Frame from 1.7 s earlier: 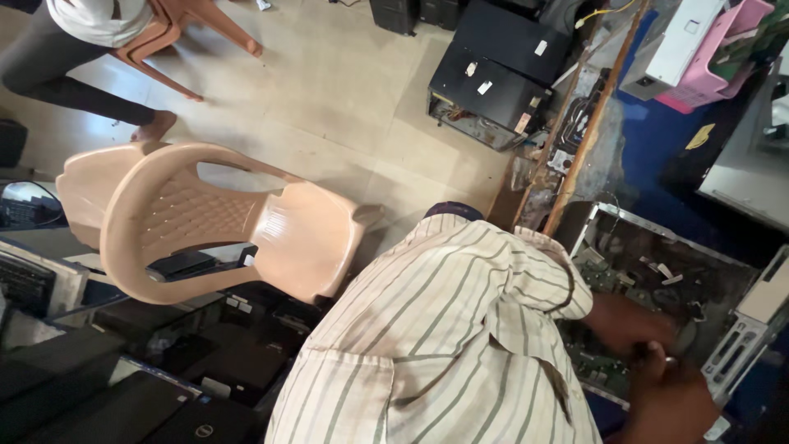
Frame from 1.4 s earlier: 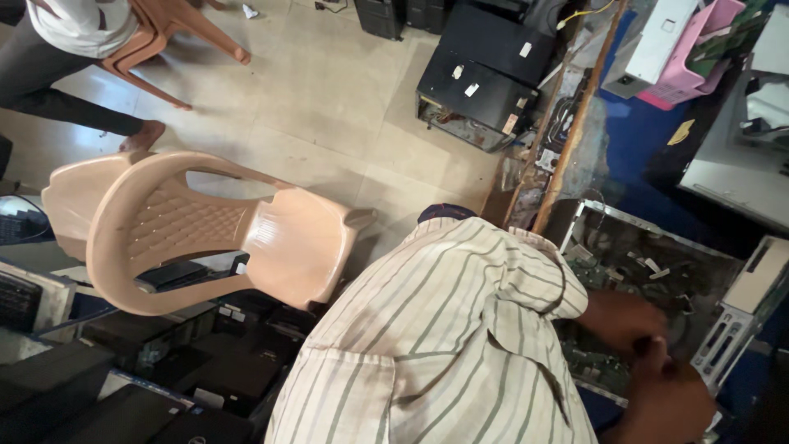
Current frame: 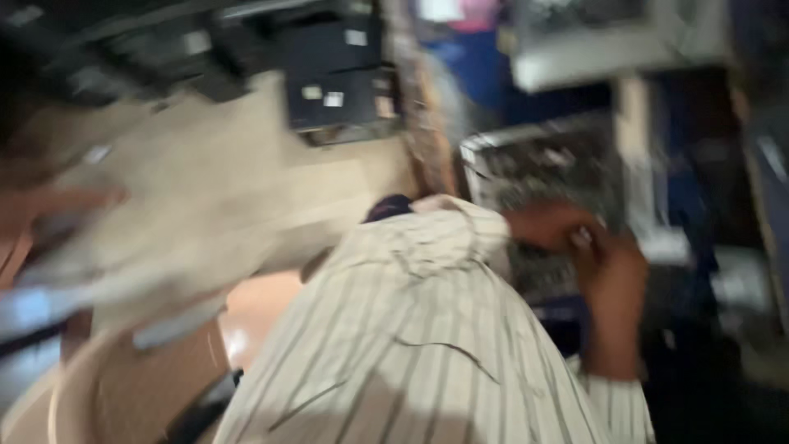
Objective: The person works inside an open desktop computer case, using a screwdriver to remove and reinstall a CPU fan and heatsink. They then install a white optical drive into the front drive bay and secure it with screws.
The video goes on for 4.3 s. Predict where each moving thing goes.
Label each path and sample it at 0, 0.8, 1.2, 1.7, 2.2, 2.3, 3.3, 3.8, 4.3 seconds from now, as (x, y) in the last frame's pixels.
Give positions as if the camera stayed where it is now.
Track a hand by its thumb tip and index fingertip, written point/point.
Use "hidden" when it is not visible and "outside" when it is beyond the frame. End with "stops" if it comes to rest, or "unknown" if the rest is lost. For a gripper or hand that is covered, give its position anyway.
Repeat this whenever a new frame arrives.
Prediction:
dark purple screwdriver with silver cap: (581, 238) (563, 170) (570, 162) (555, 171) (559, 164) (559, 167) (554, 153) stops
left hand: (578, 248)/(600, 237) (557, 191)/(588, 160) (559, 184)/(579, 155) (555, 180)/(576, 171) (545, 190)/(576, 165) (545, 185)/(574, 169) (550, 156)/(569, 152) (539, 180)/(588, 151) (535, 173)/(558, 152)
right hand: (575, 237)/(587, 230) (563, 184)/(572, 159) (555, 160)/(579, 182) (548, 168)/(571, 168) (557, 180)/(576, 156) (560, 162)/(574, 162) (553, 141)/(566, 154) (553, 163)/(570, 145) (545, 157)/(579, 139)

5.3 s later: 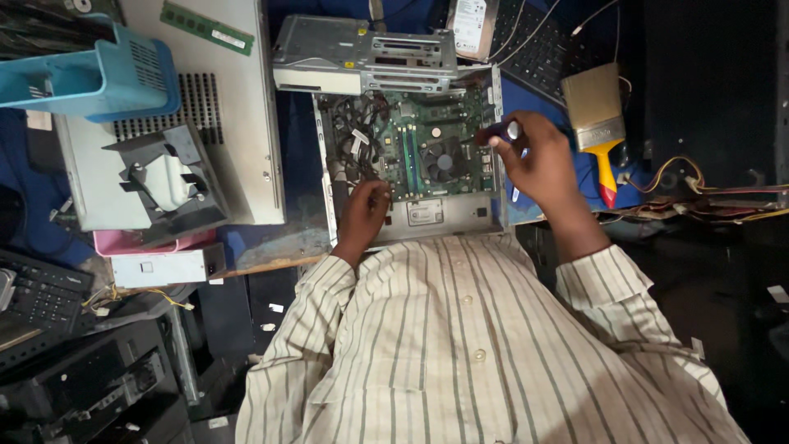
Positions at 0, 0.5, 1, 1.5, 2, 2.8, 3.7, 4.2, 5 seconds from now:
dark purple screwdriver with silver cap: (497, 133) (495, 132) (492, 135) (493, 137) (477, 141) (481, 123) (472, 113) (479, 100) (487, 97)
left hand: (387, 196)/(384, 187) (386, 198)/(387, 189) (386, 197)/(387, 189) (384, 199)/(386, 191) (467, 158)/(467, 133) (480, 142)/(492, 110) (482, 124)/(485, 105) (478, 121)/(487, 96) (492, 114)/(493, 105)
right hand: (492, 141)/(509, 119) (491, 139)/(507, 120) (486, 143)/(504, 121) (484, 145)/(504, 128) (466, 136)/(493, 136) (488, 132)/(476, 100) (482, 124)/(475, 107) (476, 113)/(493, 106) (487, 104)/(508, 103)

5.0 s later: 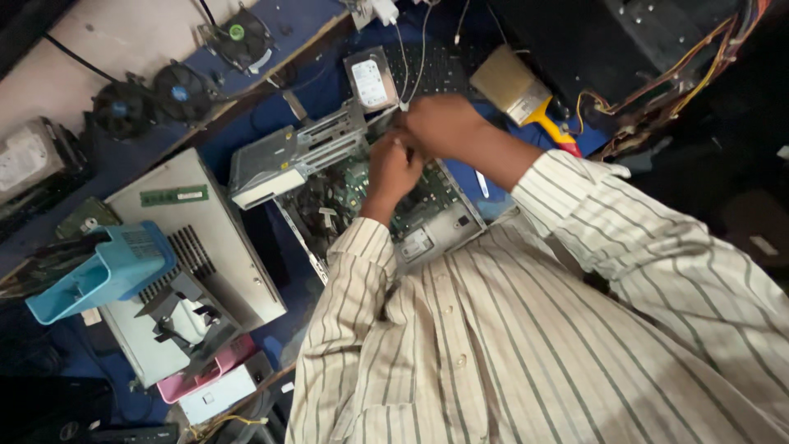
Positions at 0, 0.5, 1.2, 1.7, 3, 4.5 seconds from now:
dark purple screwdriver with silver cap: (404, 139) (396, 144) (377, 151) (379, 158) (373, 167) (369, 162)
left hand: (420, 148)/(415, 142) (412, 143)/(403, 136) (395, 149)/(387, 139) (401, 164)/(373, 127) (399, 166)/(367, 140) (398, 166)/(366, 138)
right hand: (404, 146)/(422, 135) (395, 140)/(408, 137) (385, 162)/(397, 153) (395, 164)/(383, 157) (385, 176)/(392, 164) (383, 167)/(381, 162)

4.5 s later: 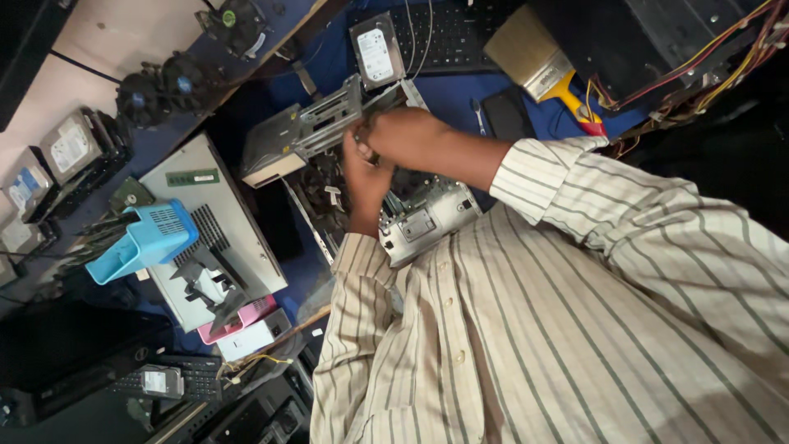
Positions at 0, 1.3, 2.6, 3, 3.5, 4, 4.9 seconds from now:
left hand: (398, 149)/(364, 118) (399, 150)/(364, 120) (399, 150)/(373, 119) (381, 149)/(379, 138) (386, 148)/(376, 140) (386, 146)/(367, 120) (383, 138)/(372, 117)
right hand: (379, 152)/(378, 145) (379, 151)/(382, 142) (389, 155)/(378, 140) (375, 164)/(378, 142) (374, 167)/(359, 141) (378, 161)/(363, 140) (373, 157)/(382, 131)

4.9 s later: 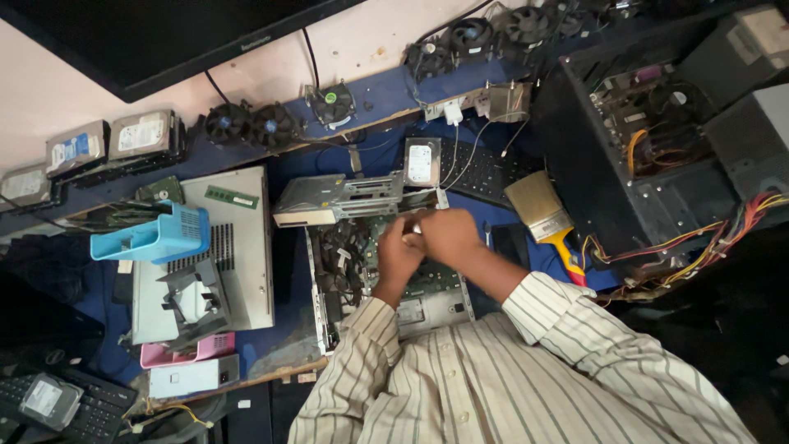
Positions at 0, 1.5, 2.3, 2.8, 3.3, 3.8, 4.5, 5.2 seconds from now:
left hand: (418, 230)/(416, 211) (423, 246)/(407, 227) (425, 234)/(417, 225) (432, 230)/(421, 222) (433, 230)/(422, 223) (433, 231)/(422, 223) (432, 235)/(414, 224) (426, 241)/(422, 220)
right hand: (408, 240)/(421, 223) (401, 243)/(426, 233) (433, 247)/(444, 229) (498, 266)/(518, 232) (499, 261)/(520, 228) (500, 260)/(523, 232) (476, 262)/(487, 237) (418, 236)/(415, 224)

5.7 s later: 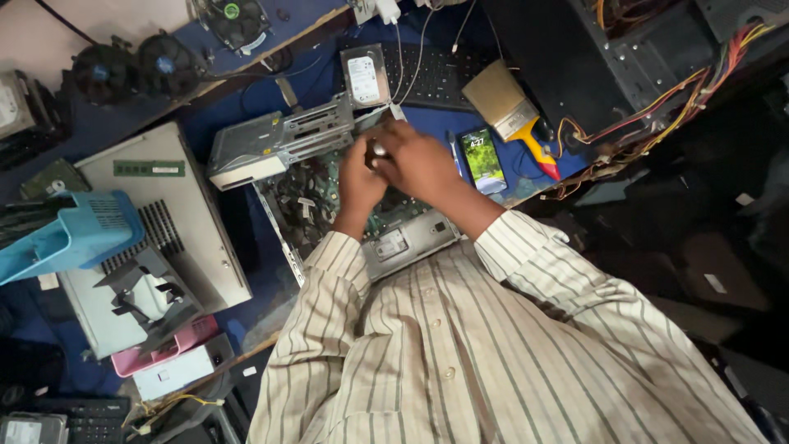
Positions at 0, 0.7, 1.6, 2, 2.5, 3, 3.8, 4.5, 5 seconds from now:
dark purple screwdriver with silver cap: (376, 152) (378, 156) (381, 154) (380, 157) (381, 153) (386, 160) stops
left hand: (390, 158)/(380, 130) (390, 162)/(379, 147) (398, 160)/(380, 146) (402, 163)/(377, 122) (398, 165)/(379, 127) (404, 165)/(391, 144) (405, 162)/(394, 143) (407, 161)/(390, 133) (405, 165)/(390, 143)
right hand: (378, 167)/(377, 140) (378, 168)/(375, 142) (403, 152)/(389, 133) (392, 165)/(373, 149) (381, 168)/(380, 148) (378, 169)/(385, 145) (392, 165)/(393, 142) (390, 174)/(377, 150) (384, 173)/(387, 147)

